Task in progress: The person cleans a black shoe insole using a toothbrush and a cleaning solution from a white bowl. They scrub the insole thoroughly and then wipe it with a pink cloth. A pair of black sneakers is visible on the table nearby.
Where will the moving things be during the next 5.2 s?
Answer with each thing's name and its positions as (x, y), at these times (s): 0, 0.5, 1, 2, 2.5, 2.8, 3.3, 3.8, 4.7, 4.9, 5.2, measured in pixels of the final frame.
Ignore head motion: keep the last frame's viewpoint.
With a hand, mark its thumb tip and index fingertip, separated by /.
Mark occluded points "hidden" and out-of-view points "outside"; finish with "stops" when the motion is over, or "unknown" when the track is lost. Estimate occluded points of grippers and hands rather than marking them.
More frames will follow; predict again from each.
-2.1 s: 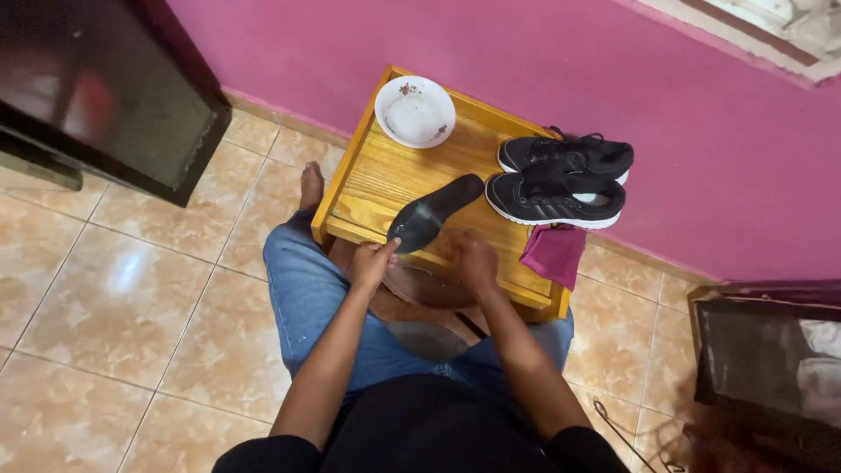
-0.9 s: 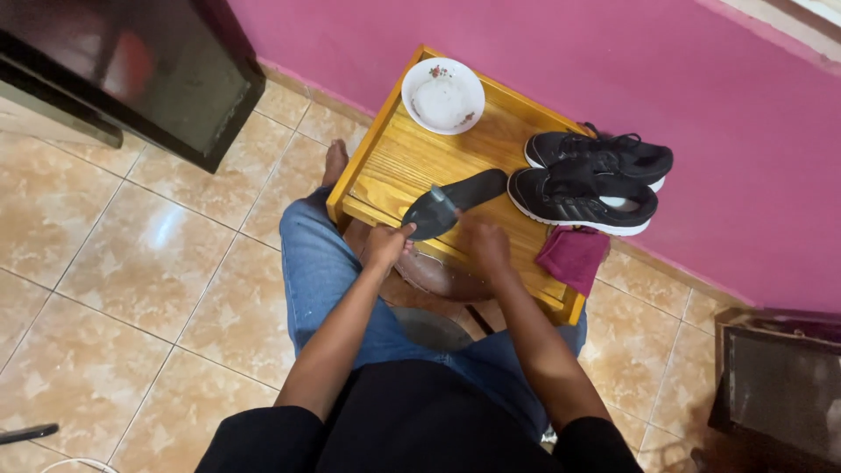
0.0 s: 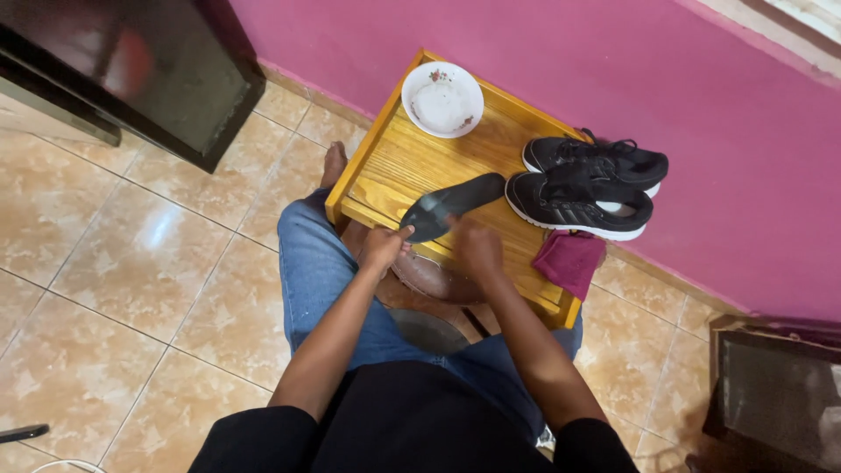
toothbrush: (447, 218) (446, 213) (428, 227) (479, 200) (443, 221) (434, 225) (482, 212) (465, 222) (459, 225) (460, 224) (475, 210)
right hand: (452, 232)/(455, 227) (460, 230)/(446, 217) (443, 244)/(427, 228) (483, 222)/(480, 220) (452, 241)/(449, 235) (443, 240)/(435, 232) (490, 232)/(482, 222) (482, 248)/(480, 252) (478, 247)/(478, 242) (465, 250)/(467, 239) (483, 230)/(483, 235)

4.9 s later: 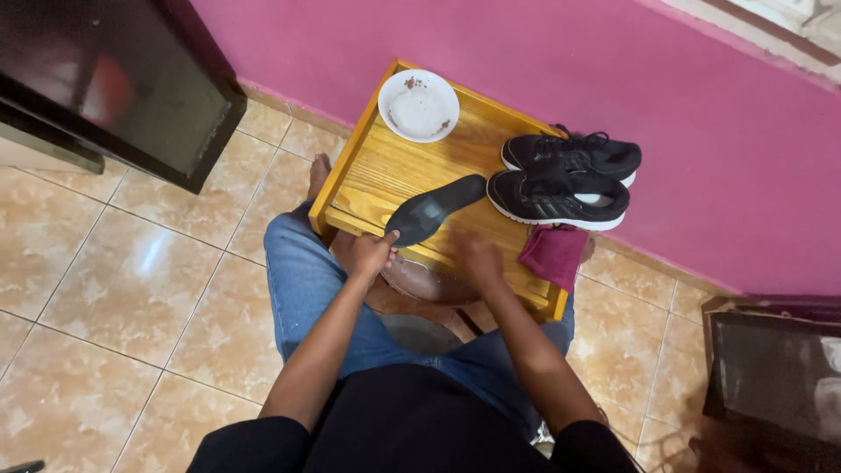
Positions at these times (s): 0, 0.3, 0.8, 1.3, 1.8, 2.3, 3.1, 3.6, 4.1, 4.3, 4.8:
black shoe insole: (432, 208) (435, 207) (435, 198) (435, 186) (437, 184) (437, 184) (437, 184) (442, 188) (446, 187) stops
toothbrush: (447, 227) (460, 213) (456, 239) (447, 214) (426, 203) (424, 197) (413, 210) (452, 216) (444, 221) (441, 230) (444, 231)
left hand: (397, 236)/(396, 250) (398, 236)/(397, 251) (400, 224)/(399, 245) (400, 228)/(383, 207) (403, 233)/(390, 212) (403, 234)/(394, 213) (403, 234)/(395, 212) (411, 242)/(403, 224) (404, 222)/(414, 213) (400, 217)/(418, 199) (401, 213)/(412, 208)
right hand: (453, 253)/(455, 242) (469, 232)/(470, 237) (469, 256)/(464, 243) (456, 237)/(451, 218) (430, 217)/(429, 205) (433, 212)/(422, 197) (423, 221)/(412, 212) (466, 241)/(455, 222) (467, 246)/(454, 234) (456, 247)/(449, 249) (453, 249)/(453, 254)

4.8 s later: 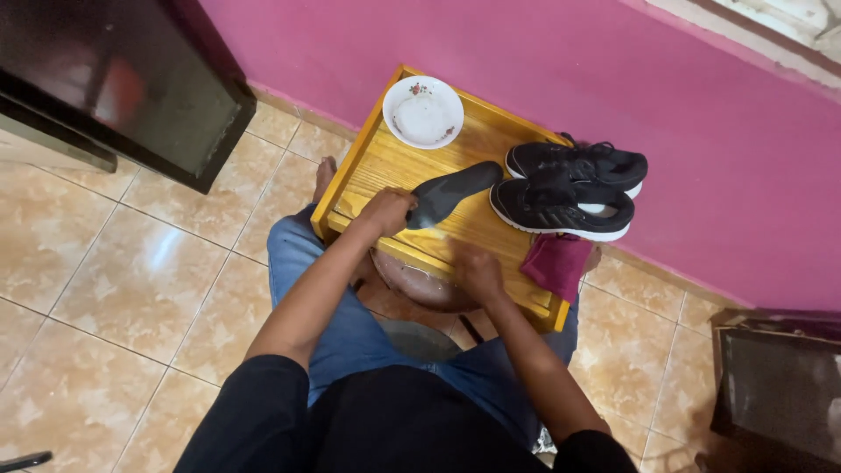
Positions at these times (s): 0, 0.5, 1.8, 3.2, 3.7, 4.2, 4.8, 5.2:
toothbrush: (444, 236) (441, 229) (431, 227) (454, 233) (449, 238) (468, 222) (473, 216) (437, 227)
right hand: (453, 255)/(453, 259) (455, 254)/(447, 240) (445, 244)/(433, 233) (470, 256)/(467, 257) (463, 259)/(455, 254) (481, 250)/(470, 241) (480, 241)/(477, 237) (445, 259)/(443, 237)

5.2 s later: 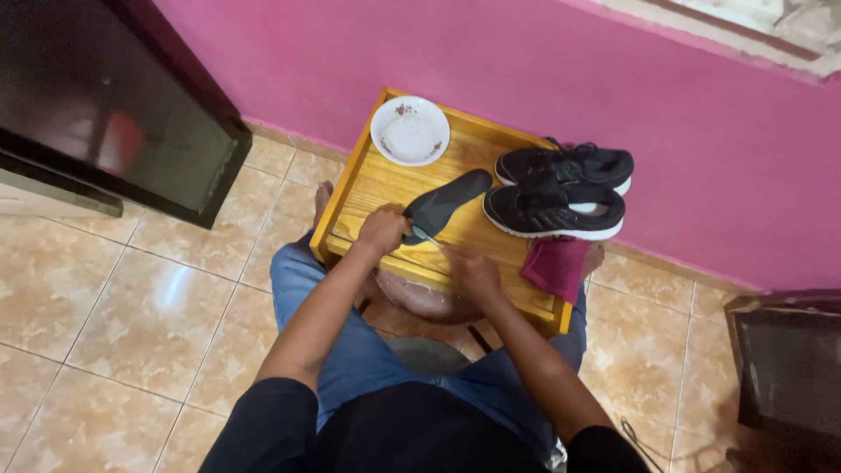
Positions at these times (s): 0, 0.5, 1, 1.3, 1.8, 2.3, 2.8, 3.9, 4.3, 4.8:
toothbrush: (432, 240) (455, 237) (468, 210) (471, 222) (437, 251) (439, 246) (440, 247) (434, 241) (453, 226) (442, 240)
left hand: (400, 232)/(410, 234) (401, 232)/(412, 235) (401, 233)/(411, 233) (401, 235)/(412, 234) (407, 223)/(411, 213) (399, 233)/(407, 229) stops
right hand: (443, 272)/(439, 250) (460, 250)/(466, 247) (475, 226)/(470, 213) (481, 247)/(474, 240) (454, 268)/(448, 259) (454, 268)/(449, 265) (458, 270)/(454, 265) (449, 263)/(436, 249) (466, 249)/(473, 243) (453, 262)/(456, 260)

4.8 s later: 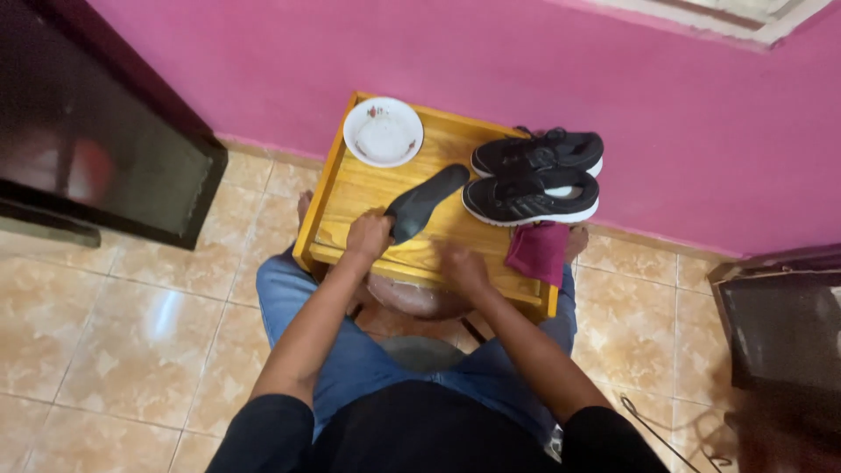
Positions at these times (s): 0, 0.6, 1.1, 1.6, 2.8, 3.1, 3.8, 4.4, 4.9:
toothbrush: (428, 238) (423, 232) (430, 205) (440, 215) (420, 160) (413, 157) (419, 164) (408, 147) (391, 150)
left hand: (391, 241)/(392, 227) (392, 242)/(373, 213) (389, 241)/(368, 213) (393, 242)/(392, 222) (397, 239)/(397, 225) (398, 239)/(398, 224) (398, 235)/(398, 221) (397, 238)/(397, 223) (407, 245)/(397, 228)
right hand: (441, 259)/(444, 257) (436, 247)/(425, 233) (441, 220)/(433, 208) (453, 220)/(447, 216) (428, 190)/(425, 165) (424, 181)/(419, 160) (430, 189)/(429, 170) (411, 160)/(414, 138) (520, 239)/(537, 224)

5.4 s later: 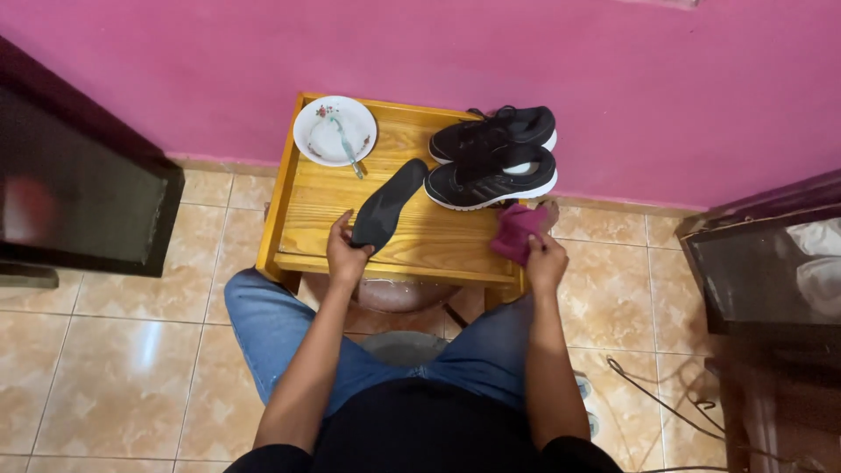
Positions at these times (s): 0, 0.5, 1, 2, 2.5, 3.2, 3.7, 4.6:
black shoe insole: (386, 205) (396, 245) (394, 241) (384, 256) (386, 256) (389, 247) (381, 265) (387, 256)
pink cloth: (519, 233) (599, 232) (558, 221) (371, 259) (369, 264) (340, 272) (389, 208) (344, 265)
left hand: (373, 250)/(348, 212) (360, 290)/(376, 272) (374, 289)/(379, 267) (366, 290)/(357, 283) (364, 290)/(354, 280) (367, 292)/(359, 284) (364, 290)/(357, 285) (380, 289)/(371, 287)
right hand: (532, 233)/(534, 229) (609, 238)/(624, 229) (579, 229)/(594, 220) (368, 275)/(367, 263) (365, 279)/(365, 266) (360, 279)/(360, 267) (394, 219)/(404, 216) (364, 272)/(361, 260)

